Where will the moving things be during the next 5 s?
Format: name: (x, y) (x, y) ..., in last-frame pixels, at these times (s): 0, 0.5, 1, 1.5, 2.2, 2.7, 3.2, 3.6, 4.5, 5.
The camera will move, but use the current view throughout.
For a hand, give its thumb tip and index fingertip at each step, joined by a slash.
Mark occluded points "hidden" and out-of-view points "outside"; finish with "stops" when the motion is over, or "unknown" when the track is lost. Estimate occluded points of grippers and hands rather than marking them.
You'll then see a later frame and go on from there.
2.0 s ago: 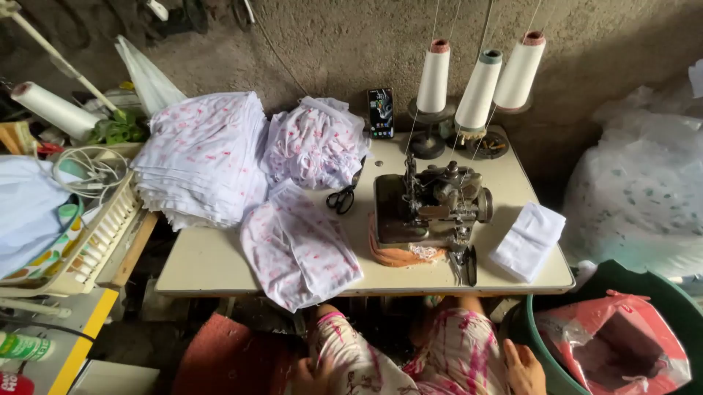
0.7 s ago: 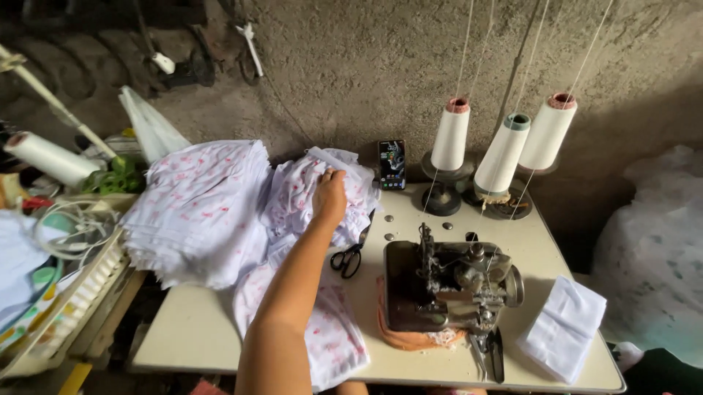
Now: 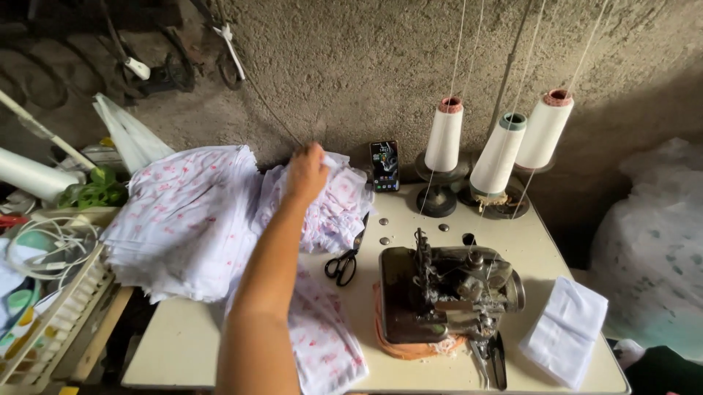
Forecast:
white pink-print baby pants: (327, 192) (374, 344) outside outside outside outside outside outside outside (369, 393)
left hand: (322, 164)/(320, 159) (362, 296)/(374, 290) outside outside (434, 394)/(422, 386) (416, 385)/(411, 378) (254, 329)/(252, 316) (289, 339)/(286, 327) (340, 375)/(339, 367) (345, 352)/(342, 349)

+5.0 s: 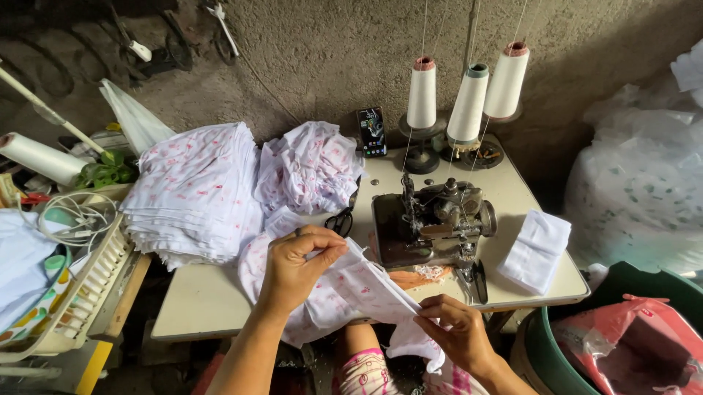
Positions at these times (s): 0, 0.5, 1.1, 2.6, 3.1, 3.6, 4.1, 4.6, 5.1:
white pink-print baby pants: (368, 294) (395, 304) (418, 327) (406, 298) (406, 286) (403, 259) (404, 275) (406, 277) (405, 261)
left hand: (345, 251)/(342, 247) (397, 236)/(398, 233) (407, 272)/(413, 245) (420, 266)/(417, 253) (419, 262)/(397, 223) (423, 279)/(407, 263) (398, 328)/(397, 332) (401, 332)/(397, 329) (458, 334)/(455, 330)
right hand: (417, 321)/(415, 316) (413, 345)/(419, 339) (432, 353)/(432, 348) (421, 293)/(423, 306) (424, 271)/(423, 283) (437, 312)/(429, 313) (438, 319)/(443, 303) (458, 328)/(454, 323) (466, 338)/(459, 333)

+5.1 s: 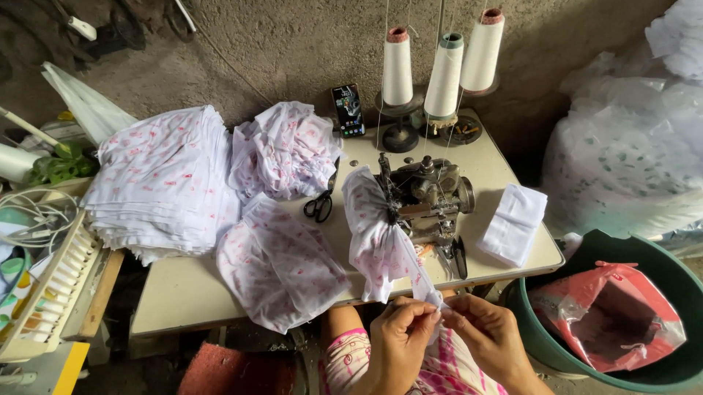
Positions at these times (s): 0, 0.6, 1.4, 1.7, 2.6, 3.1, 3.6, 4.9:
white pink-print baby pants: (382, 244) (382, 245) (379, 244) (389, 249) (377, 262) (392, 257) (381, 258) (355, 213)
left hand: (437, 313)/(433, 309) (433, 320)/(432, 318) (431, 334)/(423, 317) (404, 275)/(439, 269) (359, 255)/(355, 246) (394, 243)/(392, 227) (401, 246)/(397, 231) (386, 231)/(383, 222)
right hand: (445, 316)/(439, 312) (443, 303)/(440, 310) (436, 323)/(429, 315) (459, 298)/(454, 293) (425, 334)/(429, 330) (428, 336)/(433, 333) (406, 323)/(410, 323) (398, 261)/(397, 249)

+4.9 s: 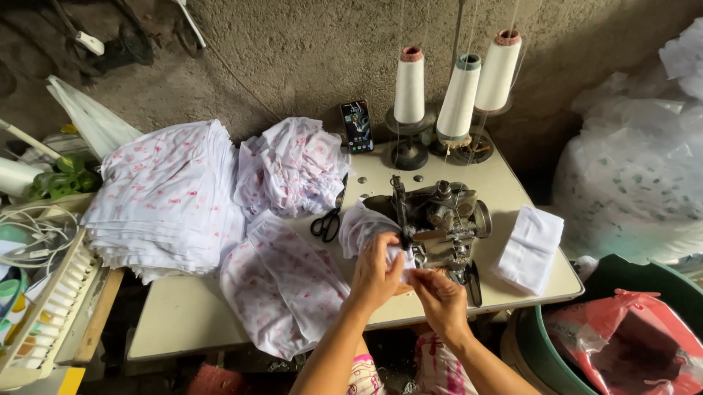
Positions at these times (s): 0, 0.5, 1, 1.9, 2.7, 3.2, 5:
white pink-print baby pants: (368, 233) (374, 239) (377, 237) (380, 296) (447, 354) (362, 385) (300, 300)
left hand: (400, 253)/(397, 244) (386, 227)/(386, 215) (367, 219)/(363, 219) (348, 271)/(340, 238) (320, 359)/(345, 360) outside/(299, 391) (284, 184)/(278, 180)
right hand: (411, 283)/(410, 272) (412, 272)/(408, 254) (407, 276)/(409, 264) (427, 284)/(428, 290) (486, 288)/(454, 264) (418, 355)/(407, 365) unknown

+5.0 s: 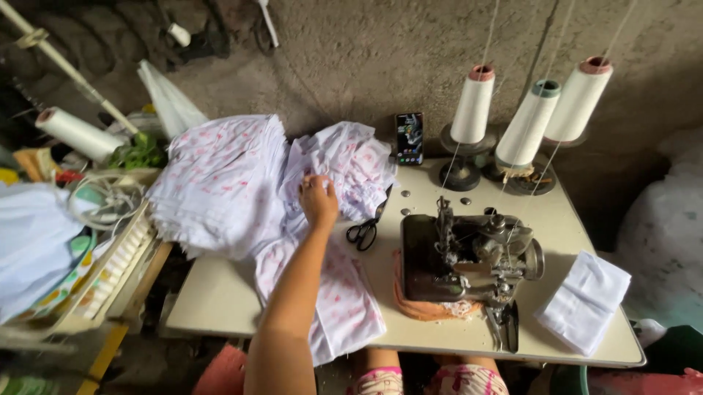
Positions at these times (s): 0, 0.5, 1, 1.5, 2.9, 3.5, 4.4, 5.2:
white pink-print baby pants: (330, 176) (335, 170) (346, 152) (428, 348) (454, 360) (419, 342) (423, 346) (383, 325)
left hand: (329, 185)/(325, 180) (330, 149)/(324, 148) (354, 81)/(340, 91) (393, 299)/(368, 255) (465, 320)/(444, 312) (434, 276)/(430, 266) (376, 303)/(379, 294) (369, 274)/(374, 270)

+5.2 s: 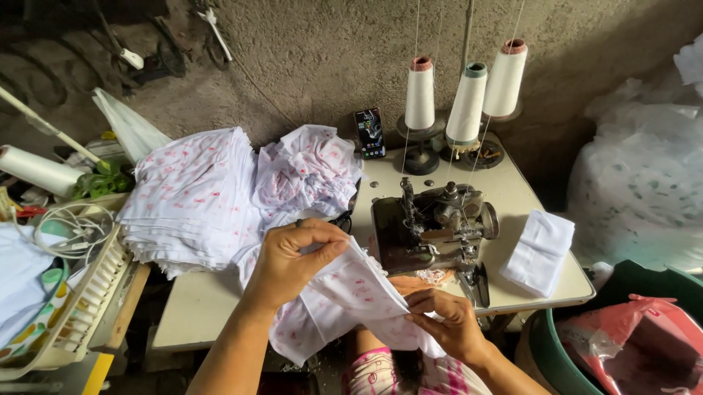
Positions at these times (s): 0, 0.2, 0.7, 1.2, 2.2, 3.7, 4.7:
white pink-print baby pants: (365, 294) (379, 295) (411, 321) (424, 328) (414, 307) (409, 272) (411, 278)
left hand: (345, 247)/(348, 243) (365, 239)/(368, 234) (415, 252)/(409, 251) (409, 273)/(418, 248) (423, 270)/(420, 256) (463, 356)/(436, 330) (419, 340)/(425, 339)
right hand: (407, 319)/(410, 314) (414, 325)/(420, 319) (427, 361)/(431, 362) (438, 362)/(441, 364) (428, 321)/(426, 322) (443, 330)/(448, 336) (463, 317)/(465, 302)

